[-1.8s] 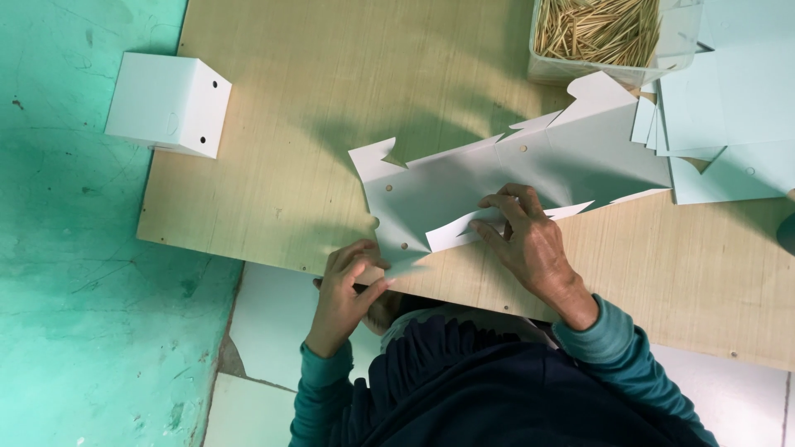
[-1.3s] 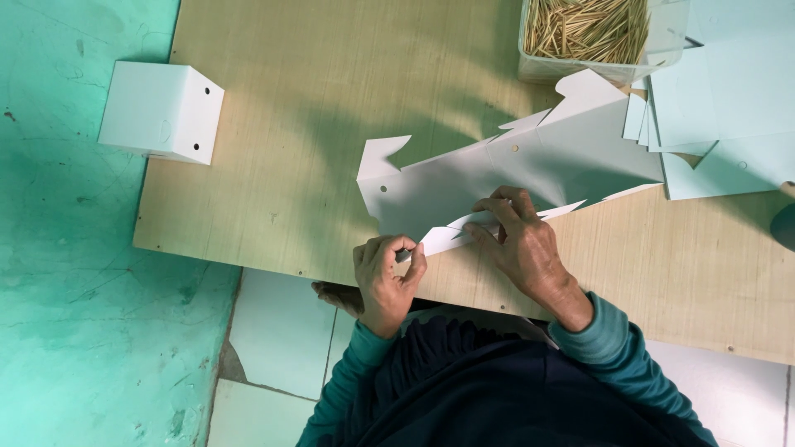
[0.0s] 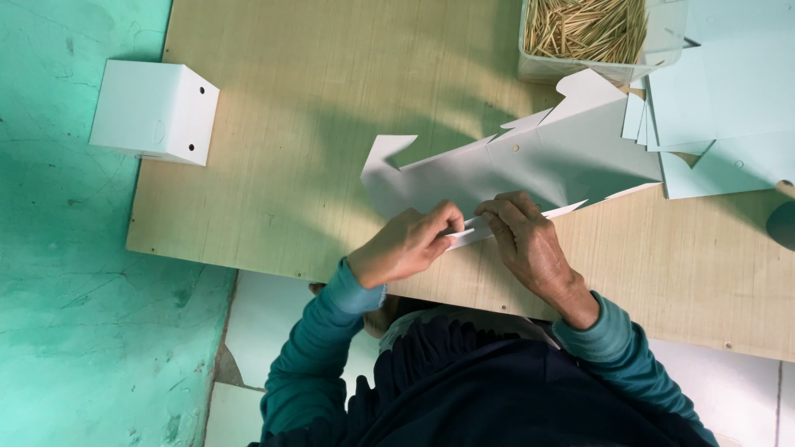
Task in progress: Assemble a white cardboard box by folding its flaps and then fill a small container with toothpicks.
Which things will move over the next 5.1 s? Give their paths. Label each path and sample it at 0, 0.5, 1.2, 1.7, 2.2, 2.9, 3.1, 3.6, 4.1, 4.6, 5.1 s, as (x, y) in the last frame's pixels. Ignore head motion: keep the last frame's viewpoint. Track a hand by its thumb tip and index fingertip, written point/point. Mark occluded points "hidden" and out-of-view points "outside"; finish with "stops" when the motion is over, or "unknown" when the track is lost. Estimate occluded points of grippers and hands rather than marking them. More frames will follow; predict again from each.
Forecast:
white foldable cardboard box with open flaps: (503, 175) (506, 175) (519, 177) (519, 178) (531, 176) (540, 176) (540, 176) (531, 166) stops
left hand: (452, 243)/(456, 230) (460, 236)/(457, 232) (465, 235)/(474, 215) (471, 241)/(474, 232) (476, 245)/(473, 241) (483, 237)/(476, 230) (482, 239)/(483, 228) (460, 249)/(469, 235) (469, 250)/(457, 255) (466, 246)/(475, 247) (469, 247)/(471, 246)
right hand: (488, 211)/(480, 208) (483, 211)/(486, 213) (585, 201)/(587, 205) (519, 220)/(522, 225) (503, 229)/(508, 233) (518, 232)/(516, 228) (520, 230)/(519, 234) (523, 219)/(510, 222) (522, 228)/(517, 235) (516, 229)/(518, 235) (524, 225)/(521, 230)

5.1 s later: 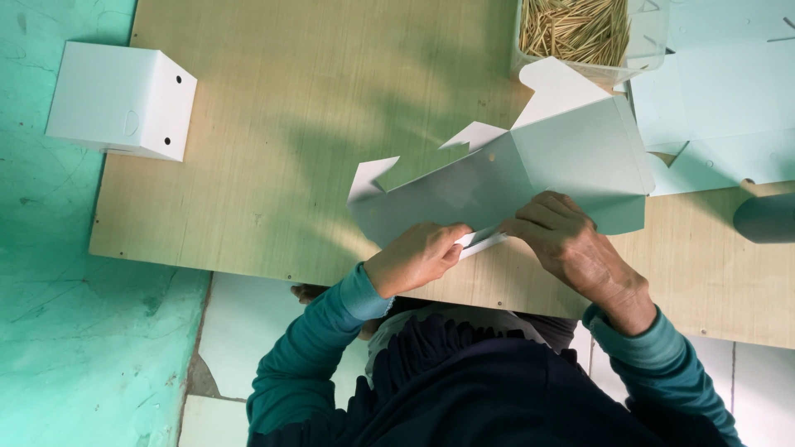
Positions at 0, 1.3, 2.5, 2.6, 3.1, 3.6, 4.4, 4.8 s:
white foldable cardboard box with open flaps: (512, 171) (512, 174) (490, 154) (489, 155) (499, 156) (503, 157) (495, 152) (514, 156)
left hand: (456, 248)/(458, 247) (466, 254)/(452, 255) (495, 241)/(498, 233) (518, 238)/(520, 236) (521, 257)/(526, 202) (520, 266)/(505, 231) (499, 242)/(498, 230) (443, 222)/(473, 198)
right hand: (511, 227)/(507, 231) (493, 238)/(487, 249) (520, 225)/(535, 197) (514, 223)/(523, 198) (534, 189)/(528, 196) (524, 195)/(534, 172) (519, 193)/(519, 191) (558, 153)/(572, 173)

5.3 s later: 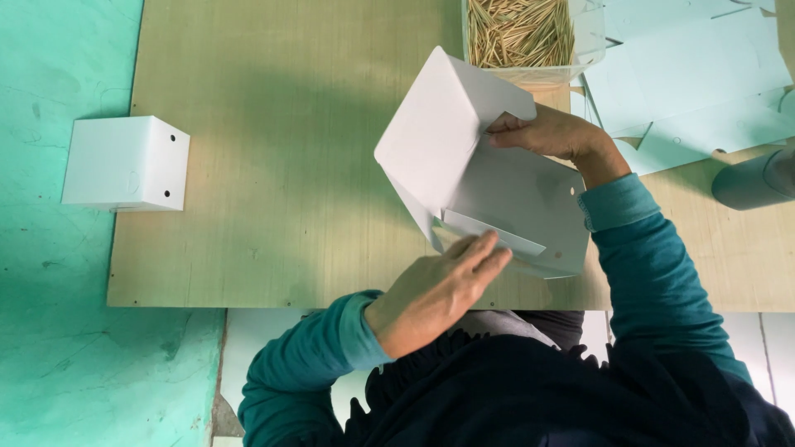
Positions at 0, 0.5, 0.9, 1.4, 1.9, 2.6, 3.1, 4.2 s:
white foldable cardboard box with open flaps: (478, 174) (478, 170) (473, 158) (465, 160) (468, 152) (464, 155) (459, 153) (448, 171)
left hand: (476, 272)/(503, 258) (517, 218)/(524, 229) (501, 198)/(498, 211) (491, 207)/(485, 216) (488, 206)/(482, 214) (499, 204)/(494, 216) (485, 196)/(481, 209) (452, 244)/(456, 242)
right hand: (491, 139)/(482, 143) (524, 141)/(514, 119) (541, 282)/(541, 237) (516, 240)/(519, 230) (513, 228)/(512, 225) (496, 233)/(503, 230) (496, 229)/(514, 226) (489, 235)/(514, 231)

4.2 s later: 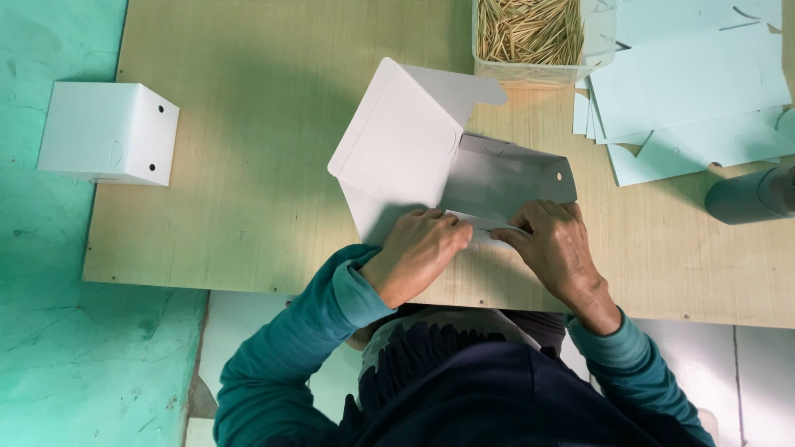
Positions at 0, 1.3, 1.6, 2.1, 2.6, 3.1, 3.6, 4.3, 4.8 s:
white foldable cardboard box with open flaps: (457, 168) (455, 158) (456, 157) (457, 152) (461, 152) (462, 151) (466, 150) (480, 137) (480, 138)
left hand: (457, 241)/(461, 239) (458, 220)/(464, 218) (459, 218)/(468, 218) (458, 210)/(465, 210) (465, 214)/(470, 215) (466, 209)/(474, 205) (478, 196)/(466, 210) (479, 200)/(477, 200) (475, 200)/(480, 209)
right hand: (493, 234)/(518, 232) (491, 234)/(504, 231) (497, 228)/(508, 233) (497, 229)/(507, 234) (497, 228)/(506, 233) (493, 228)/(505, 222) (498, 230)/(501, 222) (501, 221)/(509, 208) (498, 221)/(506, 208)

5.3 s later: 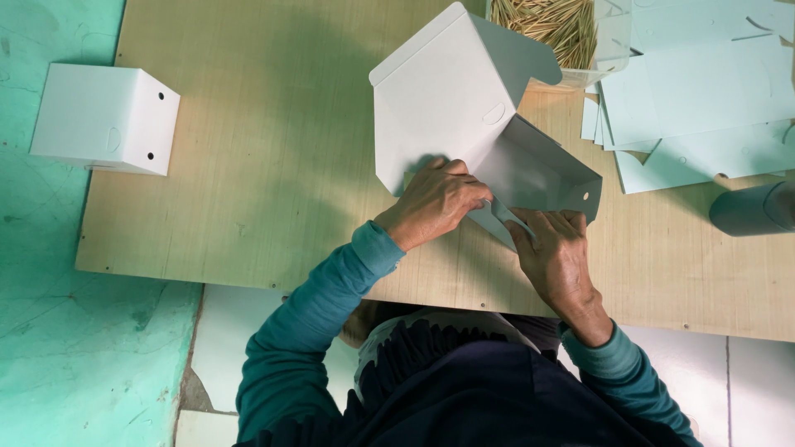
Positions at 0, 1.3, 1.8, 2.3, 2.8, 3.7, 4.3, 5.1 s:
white foldable cardboard box with open flaps: (487, 137) (521, 146) (559, 233) (562, 229) (557, 236) (550, 253) stops
left hand: (482, 204)/(484, 204) (526, 272)/(483, 180) (449, 223)/(480, 200) (447, 213)/(456, 214) (464, 210)/(450, 223) (461, 217)/(457, 231) (454, 222)/(460, 229) (470, 212)/(458, 231)
right hand: (508, 224)/(514, 215) (491, 235)/(486, 187) (510, 184)/(500, 188) (519, 191)/(511, 192) (503, 200)/(504, 204) (482, 215)/(489, 215) (473, 216)/(483, 220) (478, 207)/(456, 193)

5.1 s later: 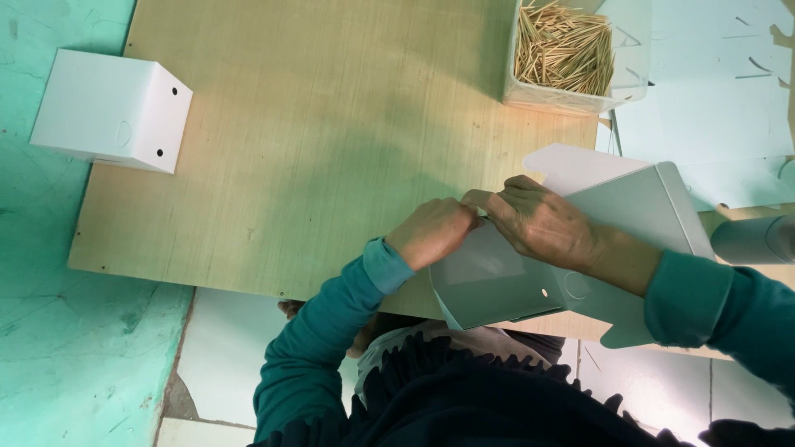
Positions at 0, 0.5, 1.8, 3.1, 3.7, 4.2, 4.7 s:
white foldable cardboard box with open flaps: (559, 255) (547, 188) (540, 193) (535, 187) (547, 187) (537, 179) (525, 178)
left hand: (479, 214)/(466, 232) (451, 217)/(451, 226) (497, 189)/(486, 187) (510, 174)/(489, 143) (508, 188)/(527, 139) (493, 149)/(480, 124) (491, 135)/(479, 111)
right hand: (491, 209)/(472, 193) (557, 226)/(526, 181) (572, 212)/(582, 211) (560, 221)/(572, 192) (574, 224)/(602, 160) (561, 215)/(595, 157) (582, 157)/(572, 156)

